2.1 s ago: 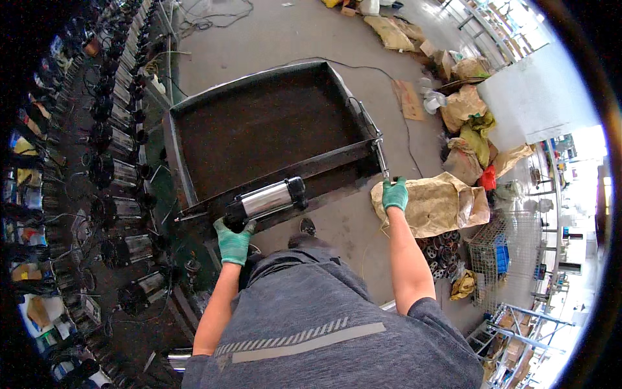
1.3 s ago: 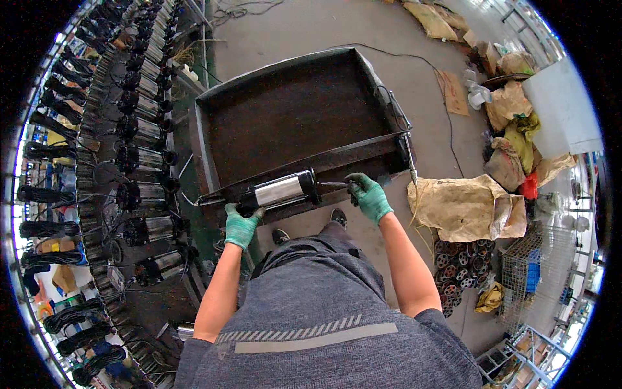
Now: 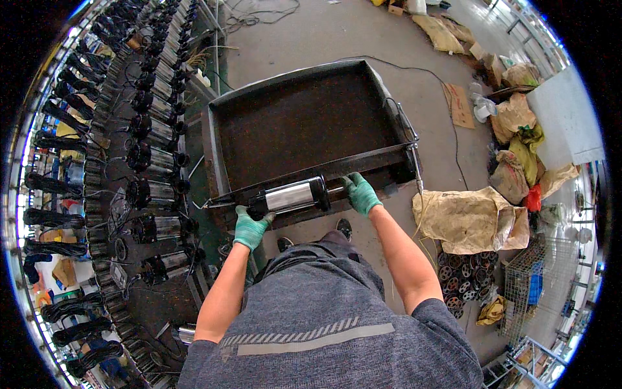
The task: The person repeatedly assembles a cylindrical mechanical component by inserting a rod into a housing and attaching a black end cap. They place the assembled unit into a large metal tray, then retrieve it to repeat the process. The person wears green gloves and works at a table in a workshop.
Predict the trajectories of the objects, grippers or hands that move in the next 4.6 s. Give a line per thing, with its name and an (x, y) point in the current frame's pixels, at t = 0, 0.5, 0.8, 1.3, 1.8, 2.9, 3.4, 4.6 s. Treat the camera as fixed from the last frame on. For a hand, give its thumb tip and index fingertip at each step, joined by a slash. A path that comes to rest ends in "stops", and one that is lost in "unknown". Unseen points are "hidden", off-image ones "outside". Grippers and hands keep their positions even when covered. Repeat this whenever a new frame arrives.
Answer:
metal air inflator with yellow hose: (417, 168) (417, 168) (417, 168) (417, 168) (417, 168) (417, 168) (417, 168) (405, 150)
right hand: (343, 178)/(343, 177) (341, 177)/(338, 190) (346, 173)/(338, 185) (340, 180)/(339, 184) (344, 189)/(342, 180) (341, 192)/(340, 173) (341, 179)/(338, 186) (395, 143)/(403, 142)

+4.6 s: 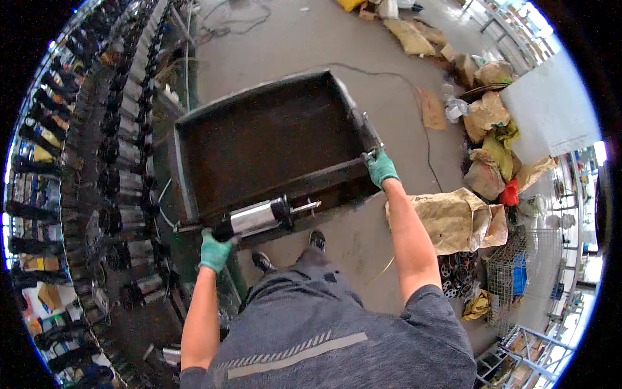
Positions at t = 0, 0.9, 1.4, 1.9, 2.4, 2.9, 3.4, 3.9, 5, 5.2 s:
steel cylindrical pump motor with black ends and cable: (253, 218) (256, 220) (255, 219) (253, 219) (261, 217) (256, 218) (262, 216) stops
metal T-handle rod fitting: (188, 229) (188, 229) (188, 229) (188, 229) (188, 229) (194, 225) (202, 238) (213, 236) stops
metal air inflator with yellow hose: (374, 162) (336, 225) (339, 224) (390, 185) (377, 167) (379, 179) stops
left hand: (236, 238)/(215, 228) (238, 238)/(215, 232) (238, 237)/(215, 231) (236, 237)/(216, 231) (241, 236)/(222, 233) (188, 222)/(189, 223) (196, 241)/(196, 240) (205, 236)/(210, 237) (212, 239)/(213, 227) (207, 236)/(211, 226)
right hand: (365, 155)/(373, 153) (325, 193)/(319, 198) (325, 198)/(322, 196) (380, 166)/(383, 164) (347, 157)/(353, 157) (266, 194)/(274, 193) (270, 190)/(279, 188) (273, 188)/(281, 187) unknown

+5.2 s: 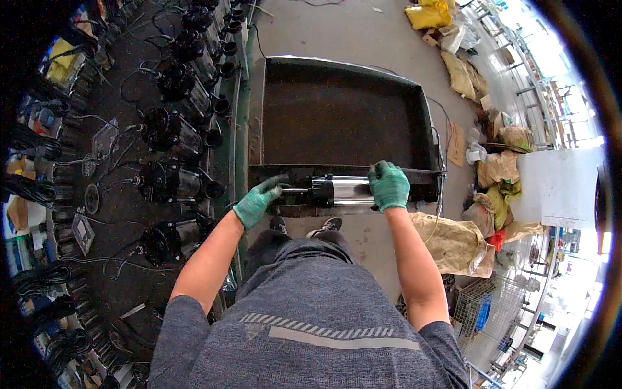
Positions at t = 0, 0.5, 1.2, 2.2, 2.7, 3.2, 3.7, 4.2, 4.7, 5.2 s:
metal air inflator with yellow hose: (441, 194) (441, 194) (441, 194) (441, 194) (441, 194) (441, 194) (441, 194) (441, 194) (433, 195) (377, 194)
left hand: (281, 190)/(284, 180) (276, 177)/(280, 192) (274, 198)/(278, 190) (280, 203)/(274, 197) (277, 191)/(277, 199) (275, 198)/(272, 192) (274, 179)/(275, 191) (269, 183)/(270, 182) (242, 218)/(246, 212) (349, 203)/(345, 182)
right hand: (373, 168)/(378, 171) (370, 167)/(376, 170) (371, 169)/(377, 173) (371, 169)/(376, 172) (370, 168)/(375, 172) (369, 168)/(374, 171) (368, 170)/(374, 172) (365, 170)/(371, 170) (434, 204)/(437, 207) (368, 222)/(367, 211)

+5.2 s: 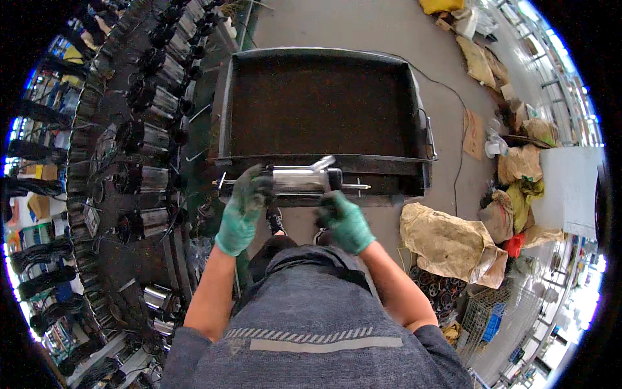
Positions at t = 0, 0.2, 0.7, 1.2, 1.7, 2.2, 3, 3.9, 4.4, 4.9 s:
steel cylindrical pump motor with black ends and cable: (297, 182) (297, 182) (300, 181) (307, 185) (307, 186) (296, 182) (296, 181) (310, 182) (331, 114) (318, 118)
metal T-handle rod fitting: (224, 182) (224, 182) (224, 182) (224, 182) (224, 182) (224, 182) (224, 182) (224, 182) (270, 108) hidden
metal air inflator with yellow hose: (326, 185) (260, 197) (208, 208) (207, 202) (209, 199) (218, 185) (430, 185) (407, 172) (407, 172) hidden
left hand: (262, 193)/(265, 172) (249, 172)/(258, 169) (208, 174)/(213, 183) (218, 172)/(223, 182) (220, 174)/(224, 182) (194, 152)/(205, 157) (246, 205)/(245, 199) (189, 233)/(184, 227) (201, 158)/(203, 146) (230, 144)/(227, 140)
right hand: (318, 215)/(318, 204) (273, 224)/(273, 212) (318, 171)/(323, 162) (324, 167)/(326, 165) (323, 167)/(325, 166) (323, 184)/(322, 170) (427, 199)/(430, 198) (336, 168)/(341, 164) (366, 112)/(368, 108) (343, 116)/(347, 104)

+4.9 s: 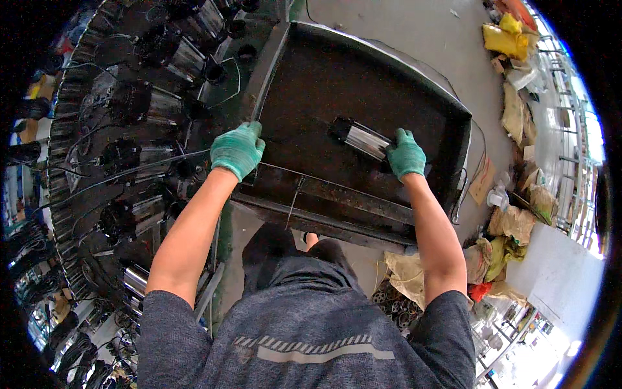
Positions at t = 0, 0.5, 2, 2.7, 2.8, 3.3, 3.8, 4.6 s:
steel cylindrical pump motor with black ends and cable: (366, 140) (356, 138) (345, 134) stops
left hand: (258, 139)/(255, 131) (263, 132)/(255, 132) (249, 124)/(241, 122) stops
right hand: (391, 146)/(399, 133) (379, 145)/(387, 133) (432, 179)/(432, 184) stops

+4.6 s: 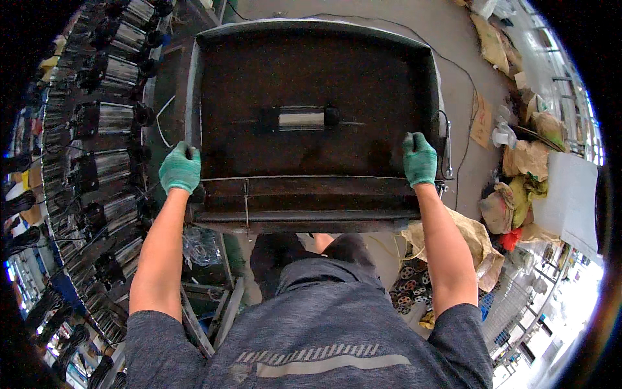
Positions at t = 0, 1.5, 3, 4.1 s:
steel cylindrical pump motor with black ends and cable: (301, 119) (320, 123) (303, 140) (310, 145)
metal T-handle rod fitting: (352, 123) (352, 123) (352, 123) (344, 162)
left hand: (192, 148)/(189, 148) (315, 113)/(307, 112) (292, 137)/(284, 140) (277, 142)/(263, 147)
right hand: (408, 134)/(410, 139) (402, 141)/(401, 147) (402, 140)/(402, 146) (389, 153)/(391, 134)

